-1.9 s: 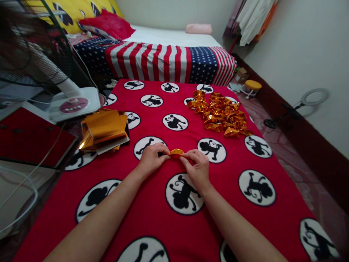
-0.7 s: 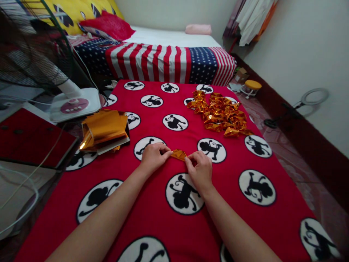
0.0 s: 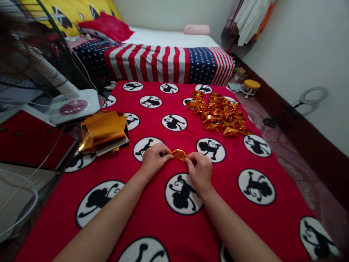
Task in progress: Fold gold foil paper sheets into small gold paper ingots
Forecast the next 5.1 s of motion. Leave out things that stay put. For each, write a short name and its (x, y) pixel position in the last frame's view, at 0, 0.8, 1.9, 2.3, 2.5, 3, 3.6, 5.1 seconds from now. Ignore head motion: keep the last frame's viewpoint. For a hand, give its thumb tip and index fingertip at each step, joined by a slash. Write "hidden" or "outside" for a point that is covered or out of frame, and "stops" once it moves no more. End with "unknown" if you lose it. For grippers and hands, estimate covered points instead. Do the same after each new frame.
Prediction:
left hand: (173, 155)/(171, 155) (162, 156)/(170, 160) (170, 159)/(173, 158) (170, 159)/(174, 159) (170, 159)/(174, 158) (167, 165)/(172, 163) (168, 164)/(171, 165) (170, 166)/(172, 164)

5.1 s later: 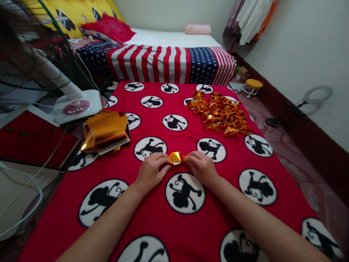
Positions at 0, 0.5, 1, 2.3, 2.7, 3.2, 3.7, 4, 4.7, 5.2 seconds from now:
folded gold foil paper: (176, 157) (176, 155) (176, 155) (175, 157) (175, 157) (175, 157) (169, 151) (168, 154) stops
left hand: (170, 165)/(172, 163) (171, 162)/(172, 160) (171, 158)/(172, 160) (168, 157)/(168, 157) (168, 157)/(168, 155) (169, 159)/(168, 155) (167, 152)/(169, 151) (166, 151)/(169, 153) (167, 152)/(168, 154) (168, 155)/(168, 155)
right hand: (187, 160)/(184, 162) (187, 159)/(184, 161) (186, 158)/(184, 160) (184, 156)/(186, 159) (183, 156)/(184, 154) (181, 157)/(184, 155) (174, 154)/(176, 154) (174, 154)/(174, 155) (170, 157)/(171, 159) (171, 157)/(170, 160)

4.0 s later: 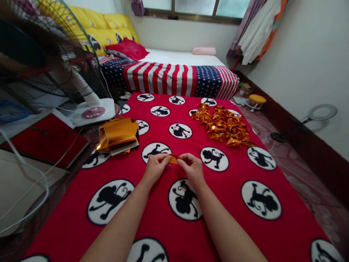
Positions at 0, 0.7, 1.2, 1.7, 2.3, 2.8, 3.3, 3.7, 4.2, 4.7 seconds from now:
left hand: (172, 156)/(174, 158) (173, 157)/(173, 159) (173, 160)/(173, 160) (171, 158)/(171, 160) (173, 161)/(172, 159) (172, 159)/(172, 161) (172, 158)/(169, 168) (179, 164)/(176, 168) (173, 158)/(173, 166) (174, 156)/(173, 166)
right hand: (178, 160)/(178, 161) (175, 162)/(176, 164) (176, 162)/(175, 165) (177, 162)/(176, 167) (181, 159)/(181, 164) (180, 160)/(180, 165) (185, 157)/(184, 162) (182, 156)/(182, 162) (185, 156)/(184, 160) (175, 160)/(179, 164)

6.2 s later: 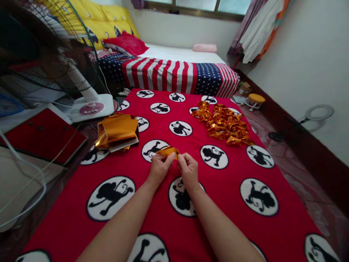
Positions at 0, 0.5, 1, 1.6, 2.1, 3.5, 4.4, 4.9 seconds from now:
folded gold foil paper: (169, 151) (179, 152) (177, 154) (174, 158) (172, 161) (172, 162) (176, 154) (176, 154)
left hand: (175, 154)/(171, 164) (165, 151)/(164, 143) (174, 155)/(175, 154) (170, 151)/(169, 159) (169, 150)/(170, 156) (171, 152)/(174, 155) (169, 155)/(172, 152) (169, 155)/(174, 153)
right hand: (180, 155)/(181, 165) (188, 153)/(191, 163) (187, 152)/(186, 154) (181, 156)/(181, 160) (176, 164)/(175, 167) (174, 161)/(173, 164) (182, 157)/(180, 155) (183, 155)/(183, 154)

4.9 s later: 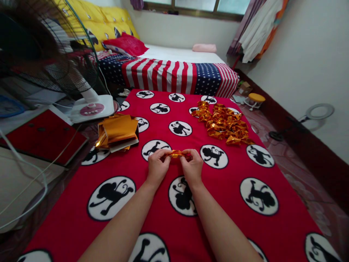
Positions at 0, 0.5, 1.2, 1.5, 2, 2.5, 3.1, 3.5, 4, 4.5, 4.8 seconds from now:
folded gold foil paper: (176, 154) (176, 154) (178, 157) (177, 162) (178, 166) (177, 166) (176, 168) stops
left hand: (169, 155)/(173, 153) (168, 156)/(173, 153) (169, 156)/(169, 159) (169, 159)/(168, 163) (168, 164)/(167, 169) (169, 165)/(167, 170) (169, 166)/(167, 172) (170, 167)/(168, 174) (170, 167)/(168, 175) stops
right hand: (183, 155)/(182, 154) (186, 157)/(183, 154) (187, 156)/(185, 158) (187, 160)/(187, 165) (187, 164)/(188, 170) (186, 165)/(188, 171) (186, 167)/(187, 173) (187, 169)/(187, 175) (187, 169)/(187, 176) stops

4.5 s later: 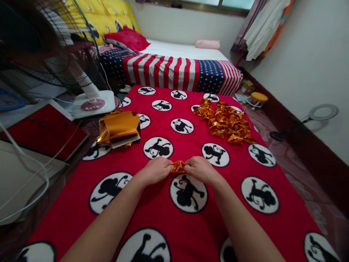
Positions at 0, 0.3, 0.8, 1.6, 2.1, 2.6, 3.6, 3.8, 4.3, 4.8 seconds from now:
folded gold foil paper: (178, 167) (178, 167) (178, 167) (180, 167) (179, 161) (176, 163) (178, 163) (178, 162) (179, 162) (177, 155)
left hand: (172, 166)/(170, 175) (172, 165)/(170, 174) (172, 168)/(167, 172) (174, 170)/(167, 174) (174, 158)/(169, 168) (172, 155)/(166, 167) (173, 157)/(167, 168) (173, 156)/(168, 168) (174, 158)/(168, 169) (169, 152)/(167, 164)
right hand: (188, 167)/(188, 175) (188, 169)/(188, 175) (188, 168)/(189, 176) (188, 168)/(191, 173) (186, 161)/(192, 168) (184, 165)/(189, 173) (185, 163)/(190, 171) (185, 162)/(188, 171) (185, 159)/(188, 170) (186, 155)/(186, 159)

